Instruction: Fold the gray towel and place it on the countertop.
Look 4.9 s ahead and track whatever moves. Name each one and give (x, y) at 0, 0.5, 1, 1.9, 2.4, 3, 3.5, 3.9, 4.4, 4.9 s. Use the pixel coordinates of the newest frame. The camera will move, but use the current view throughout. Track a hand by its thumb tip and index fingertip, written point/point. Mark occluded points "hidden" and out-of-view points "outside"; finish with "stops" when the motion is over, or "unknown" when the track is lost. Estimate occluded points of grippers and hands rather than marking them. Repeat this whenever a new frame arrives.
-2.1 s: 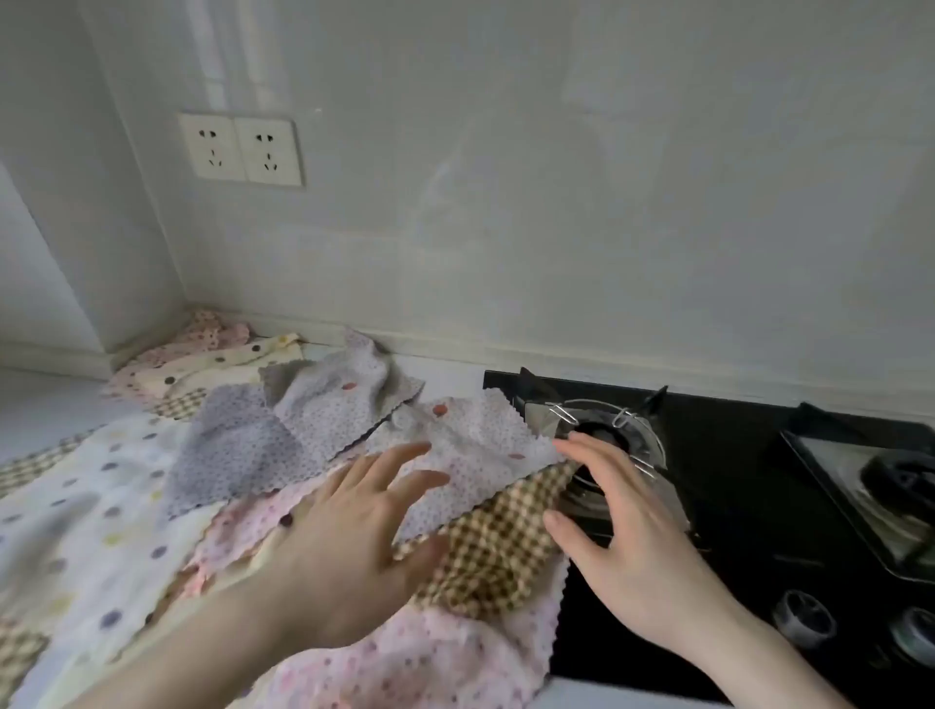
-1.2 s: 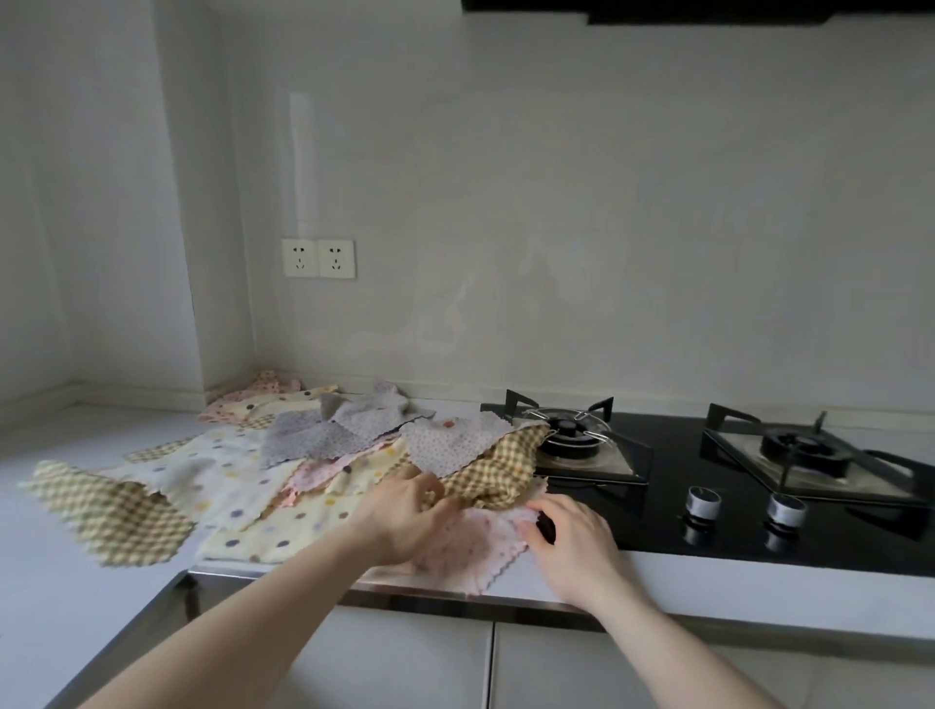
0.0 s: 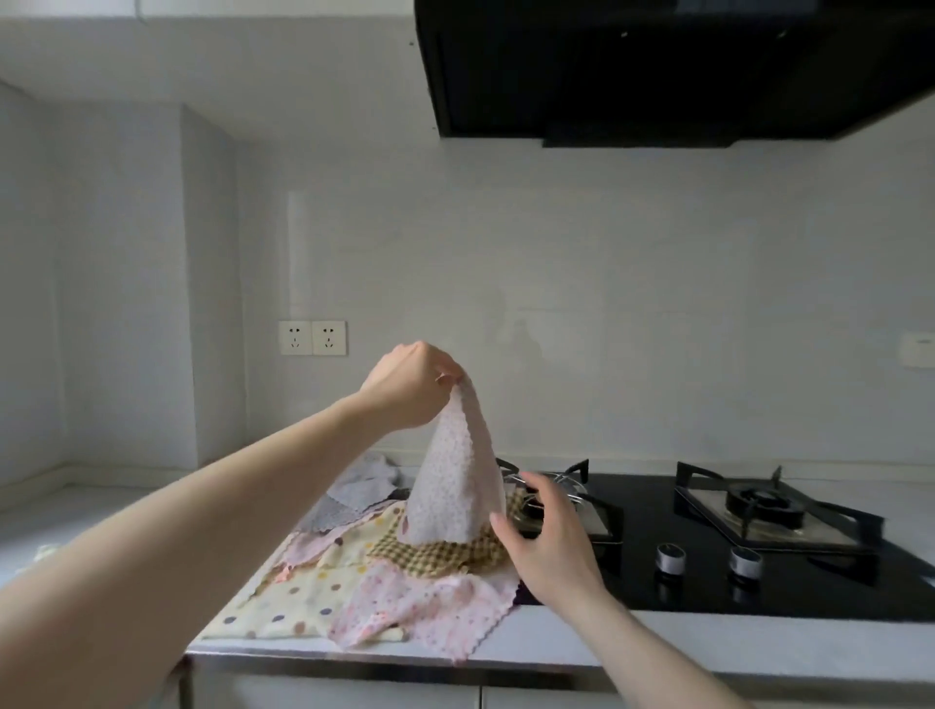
light gray speckled towel: (456, 479) (525, 552) (539, 563) (532, 567) (531, 575) (527, 596) (527, 604) (525, 599) (529, 597) (536, 595)
left hand: (444, 373)/(465, 374) (460, 426)/(459, 418) (446, 426)/(467, 440) (458, 464)/(463, 481) (458, 492)/(459, 502) (447, 594)/(456, 603) (457, 561)/(444, 557) (453, 561)/(447, 568) (458, 570)/(441, 572) (448, 579)/(451, 570)
right hand: (492, 511)/(518, 469) (555, 505)/(575, 533) (604, 477)/(618, 503) (589, 485)/(597, 496) (600, 518)/(590, 521) (606, 626)/(602, 634) (610, 584)/(610, 593) (604, 573)/(609, 569) (610, 581)/(620, 575) (606, 573)/(621, 561)

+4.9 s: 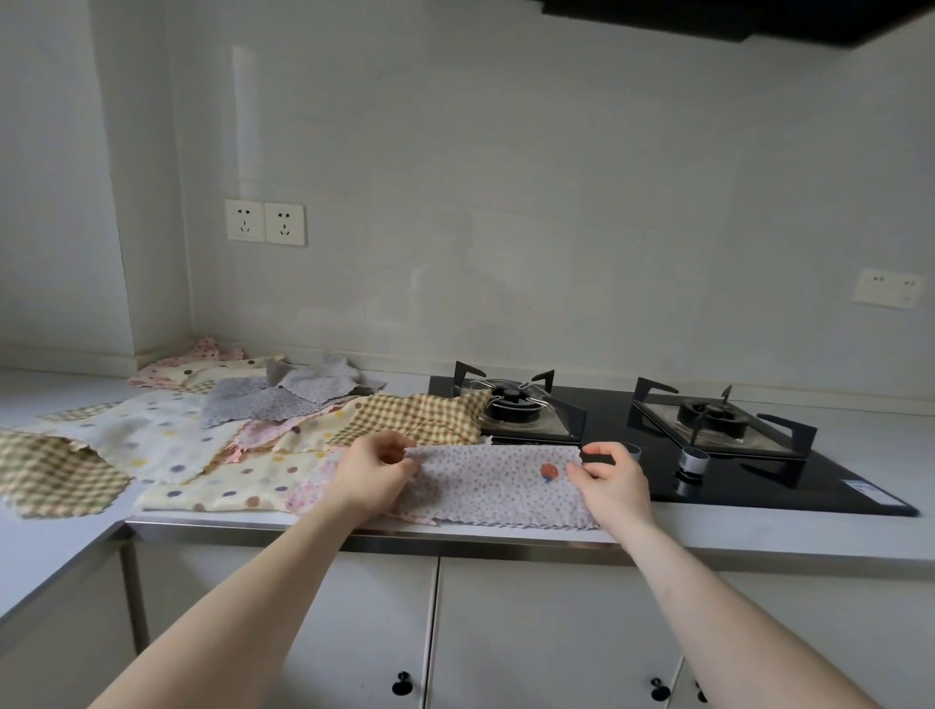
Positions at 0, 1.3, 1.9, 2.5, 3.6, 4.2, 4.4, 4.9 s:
light gray speckled towel: (494, 487) (433, 487) (444, 480) (448, 479) (447, 475) (449, 465) stops
left hand: (411, 463)/(414, 455) (397, 447)/(412, 447) (414, 460)/(417, 431) (413, 453)/(419, 452) (424, 475)/(408, 455) (416, 456)/(419, 443) (417, 454)/(421, 450) (421, 455)/(410, 459)
right hand: (567, 462)/(582, 452) (436, 445)/(442, 432) (477, 457)/(487, 439) (494, 471)/(482, 458) (480, 476)/(490, 475) (478, 472)/(482, 461) stops

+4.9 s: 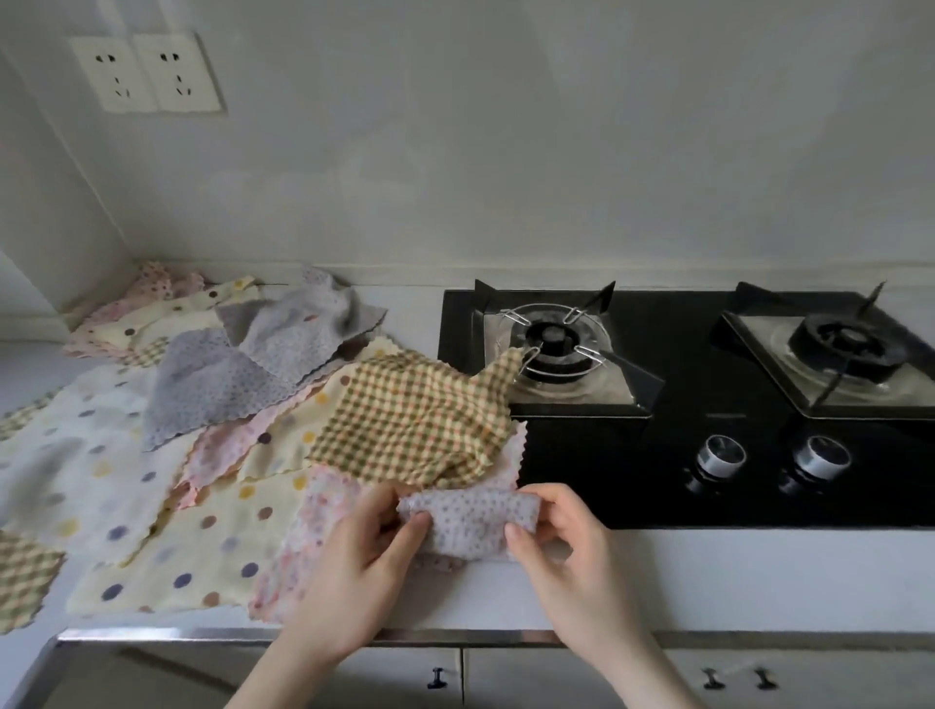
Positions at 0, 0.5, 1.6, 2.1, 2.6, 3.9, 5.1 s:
light gray speckled towel: (467, 523) (549, 436) outside outside outside outside outside
left hand: (424, 513)/(405, 537) (470, 425)/(443, 447) outside outside outside outside outside
right hand: (512, 527)/(514, 504) (595, 467)/(603, 461) outside outside outside outside outside

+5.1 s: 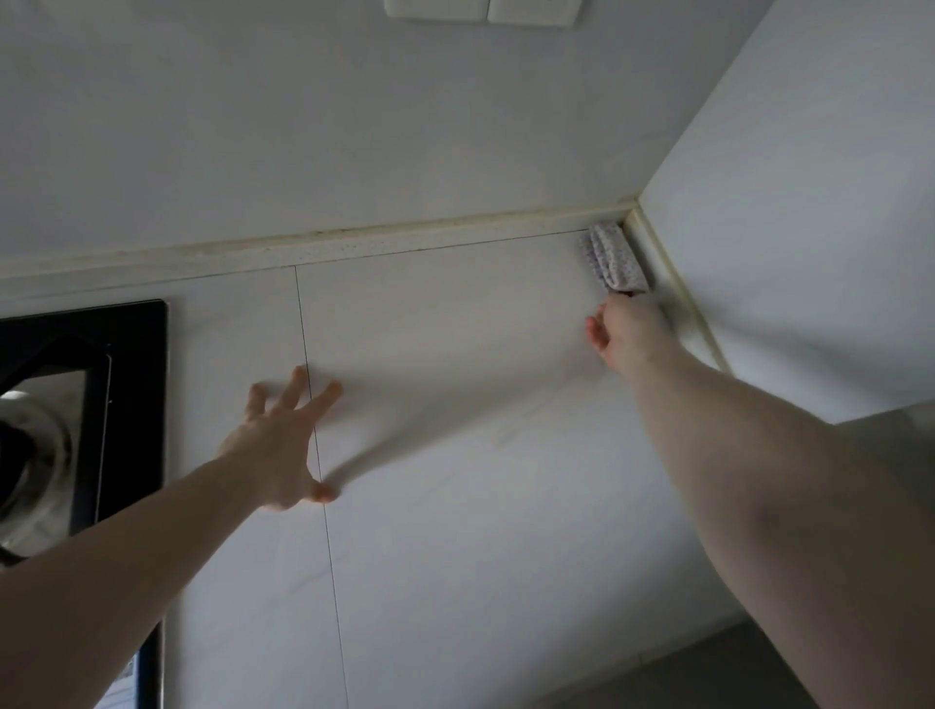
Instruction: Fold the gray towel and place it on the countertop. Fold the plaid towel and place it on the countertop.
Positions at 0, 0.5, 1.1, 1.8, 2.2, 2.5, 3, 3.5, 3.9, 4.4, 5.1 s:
left hand: (339, 493)/(334, 375) (298, 581)/(323, 494) outside unknown
right hand: (606, 299)/(604, 294) (462, 491)/(479, 438) outside unknown

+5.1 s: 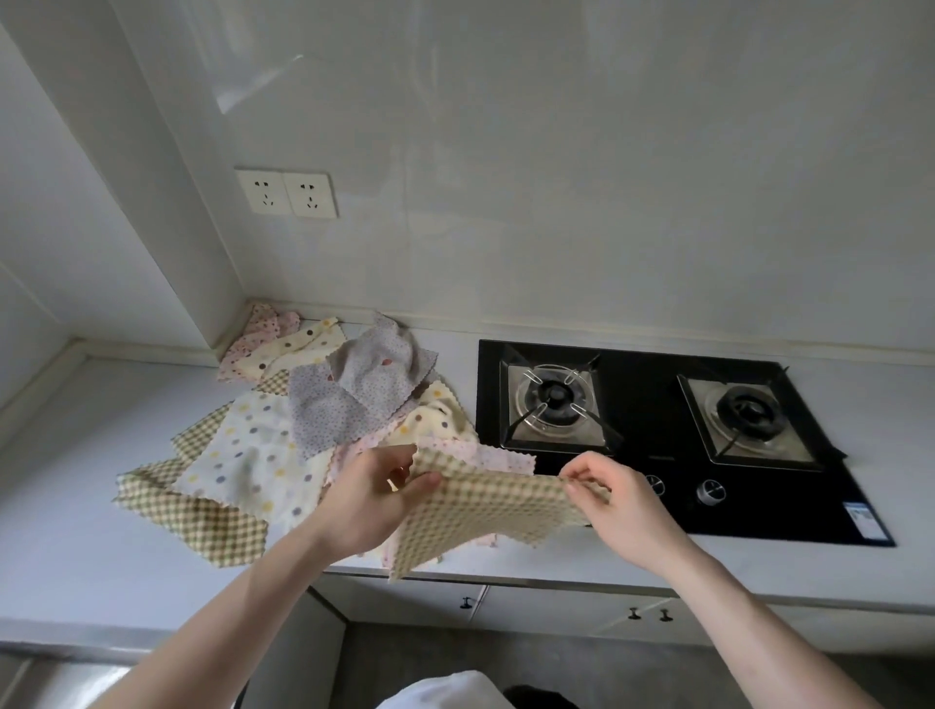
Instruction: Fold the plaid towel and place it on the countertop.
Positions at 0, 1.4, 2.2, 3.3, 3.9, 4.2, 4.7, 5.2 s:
yellow-brown plaid towel: (479, 506) (516, 482) (518, 518) (512, 498) (521, 502) (518, 501) (487, 503) (482, 502)
left hand: (439, 473)/(418, 493) (469, 468)/(466, 479) (453, 562)/(460, 563) (462, 520)/(457, 512) (462, 518)/(456, 525) (457, 515)/(457, 522) (449, 514)/(452, 530) (457, 515)/(450, 526)
right hand: (567, 487)/(562, 484) (579, 472)/(579, 473) (589, 581)/(581, 584) (579, 535)/(592, 508) (587, 535)/(587, 532) (568, 517)/(570, 514) (489, 527)/(490, 515) (488, 526)/(490, 520)

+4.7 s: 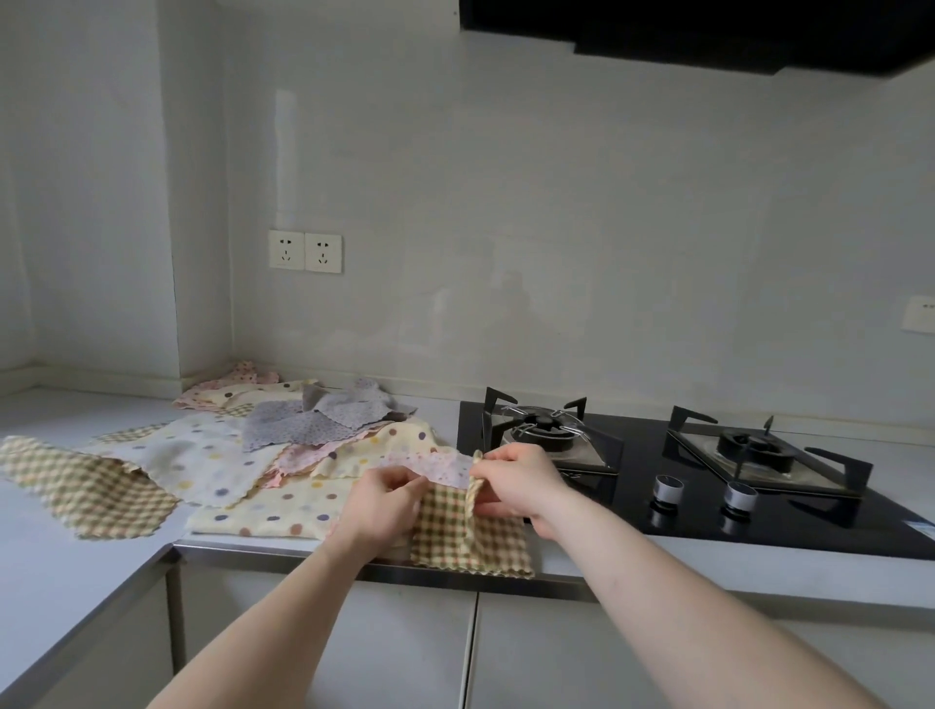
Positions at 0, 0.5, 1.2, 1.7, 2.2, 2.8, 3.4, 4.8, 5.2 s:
yellow-brown plaid towel: (470, 532) (463, 528) (461, 533) (469, 521) (473, 508) (472, 518) (473, 519) (471, 514) (565, 469)
left hand: (422, 479)/(425, 500) (433, 469)/(422, 498) (431, 503)/(426, 500) (435, 488)/(439, 500) (434, 497)/(442, 495) (434, 521)/(440, 526) (455, 512)/(427, 501) (431, 504)/(430, 500) (509, 461)/(518, 447)
right hand: (473, 477)/(474, 467) (472, 478)/(474, 473) (488, 515)/(491, 492) (509, 500)/(511, 489) (524, 512)/(506, 505) (524, 519)/(512, 530) (501, 522)/(515, 511) (503, 521)/(503, 503) (591, 477)/(584, 465)

